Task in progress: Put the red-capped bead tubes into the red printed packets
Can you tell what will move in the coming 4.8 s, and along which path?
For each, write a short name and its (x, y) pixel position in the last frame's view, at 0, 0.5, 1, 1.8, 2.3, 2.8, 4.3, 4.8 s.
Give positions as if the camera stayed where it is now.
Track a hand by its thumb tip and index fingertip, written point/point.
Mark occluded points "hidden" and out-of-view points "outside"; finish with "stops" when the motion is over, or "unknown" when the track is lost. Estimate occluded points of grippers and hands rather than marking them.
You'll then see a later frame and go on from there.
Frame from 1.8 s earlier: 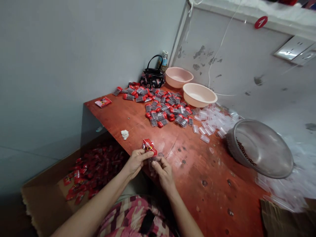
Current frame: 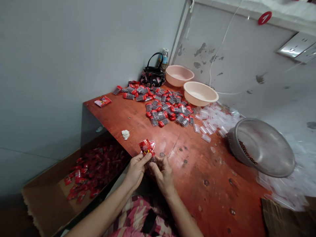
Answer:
red printed packet: (147, 145) (147, 145) (147, 145) (147, 145) (147, 145) (147, 145) (135, 145) (144, 142)
left hand: (151, 156)/(153, 157) (151, 156)/(154, 159) (151, 159)/(151, 160) (150, 154)/(153, 156) (150, 158)/(151, 161) (140, 159)/(140, 150) (138, 144)/(138, 147) (143, 140)/(143, 140)
right hand: (153, 164)/(156, 162) (155, 163)/(157, 161) (155, 165)/(157, 161) (156, 162)/(156, 165) (151, 159)/(154, 161) (157, 153)/(156, 158) (169, 124)/(167, 123) (157, 157)/(154, 155)

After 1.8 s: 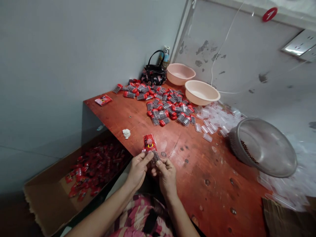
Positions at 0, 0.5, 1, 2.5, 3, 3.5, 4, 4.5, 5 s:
red printed packet: hidden hidden (149, 147) (139, 145) (147, 141) (151, 140) (152, 141) stops
red-capped bead tube: hidden hidden hidden hidden (154, 154) (157, 152) (157, 156) (157, 159) (158, 160)
left hand: (152, 154)/(155, 155) (152, 157)/(153, 161) (142, 158)/(141, 149) (140, 143)/(140, 146) (145, 140)/(145, 140) (151, 141)/(151, 142) (156, 147)/(157, 150) (157, 148)/(162, 148) (157, 151)/(157, 155)
right hand: (158, 162)/(158, 164) (153, 158)/(156, 160) (159, 153)/(158, 157) (171, 123)/(169, 122) (159, 156)/(156, 155) (162, 155)/(159, 152) (163, 155)/(158, 152) (162, 156)/(158, 155) (164, 155)/(160, 155)

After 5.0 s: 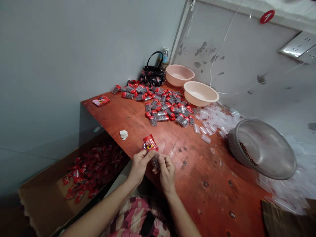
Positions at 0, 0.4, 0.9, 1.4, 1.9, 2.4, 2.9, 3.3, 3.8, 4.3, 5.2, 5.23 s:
red printed packet: (151, 144) (152, 144) (151, 145) (151, 148) (154, 146) (152, 145) (151, 146) (151, 146) (153, 149) (151, 151) hidden hidden
red-capped bead tube: (155, 162) (155, 161) (154, 162) (154, 162) (154, 162) (152, 161) (152, 161) (153, 160) (154, 158) (152, 156) hidden hidden
left hand: (154, 152)/(154, 157) (154, 152)/(152, 157) (153, 153)/(154, 157) (153, 154)/(155, 155) (152, 154)/(155, 158) (149, 153)/(152, 155) (151, 152)/(153, 154) (152, 153)/(153, 154) (155, 157)/(158, 157) (153, 156)/(156, 157) (147, 152)/(150, 145) (146, 152)/(150, 145)
right hand: (161, 157)/(157, 157) (160, 160)/(158, 156) (160, 161)/(158, 156) (159, 164)/(158, 158) (160, 161)/(157, 159) (157, 164)/(156, 158) (157, 164)/(157, 158) (157, 164)/(157, 159) (159, 161)/(158, 159) (158, 163)/(158, 158) (159, 159)/(157, 159) (159, 159)/(157, 159)

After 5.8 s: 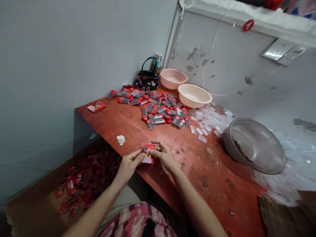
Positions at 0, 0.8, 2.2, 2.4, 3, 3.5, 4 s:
red printed packet: (148, 153) (107, 148) (141, 152) (143, 150) (143, 149) (142, 152) (146, 152)
red-capped bead tube: hidden (155, 124) (151, 166) (151, 164) (152, 163) (152, 165) (153, 166)
left hand: (144, 155)/(145, 150) (130, 149)/(132, 152) (149, 154)/(151, 154) (150, 153)/(153, 153) (151, 154)/(152, 157) stops
right hand: (150, 151)/(152, 144) (154, 127)/(154, 128) (155, 164)/(152, 160) (155, 164)/(153, 158) (156, 163)/(153, 159) (156, 165)/(155, 161) (158, 165)/(156, 163)

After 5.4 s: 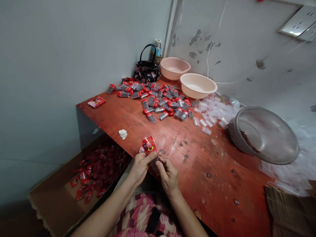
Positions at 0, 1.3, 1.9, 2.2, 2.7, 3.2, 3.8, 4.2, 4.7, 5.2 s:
red printed packet: (150, 147) (153, 150) (155, 153) (155, 152) (155, 150) (155, 156) (157, 150) stops
red-capped bead tube: (154, 162) (154, 156) (156, 157) (155, 157) (156, 154) (157, 154) (158, 151) stops
left hand: (156, 153)/(160, 153) (156, 157)/(158, 159) (151, 159)/(153, 152) (151, 160)/(153, 152) (151, 156)/(154, 150) (145, 153)/(152, 152) (154, 156)/(156, 156) (153, 155)/(154, 155) (153, 155)/(156, 154) (154, 154)/(156, 154)
right hand: (159, 163)/(157, 159) (158, 160)/(159, 159) (160, 159)/(160, 153) (159, 159)/(160, 154) (160, 159)/(160, 155) (165, 150)/(160, 147) (162, 139)/(158, 139) (165, 141)/(161, 144) (164, 144)/(160, 144) (164, 145)/(160, 143)

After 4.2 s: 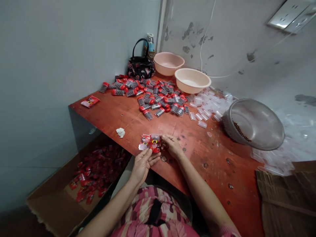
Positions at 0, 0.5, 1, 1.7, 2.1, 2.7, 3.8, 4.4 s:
red printed packet: (155, 144) (156, 144) (156, 144) (156, 143) (156, 143) (145, 142) hidden hidden
red-capped bead tube: (156, 145) (156, 146) (156, 145) (156, 145) (156, 145) (145, 144) hidden hidden
left hand: (152, 150)/(153, 151) (152, 150)/(155, 149) (153, 150)/(155, 149) (153, 150)/(155, 149) (153, 150)/(155, 149) (141, 151)/(143, 149) (146, 144)/(149, 139) (124, 132)/(125, 127)
right hand: (163, 136)/(159, 140) (162, 139)/(158, 139) (162, 140)/(159, 138) (162, 140)/(158, 138) (162, 141)/(158, 138) (163, 141)/(158, 139) (155, 138)/(155, 133) (149, 135)/(150, 130)

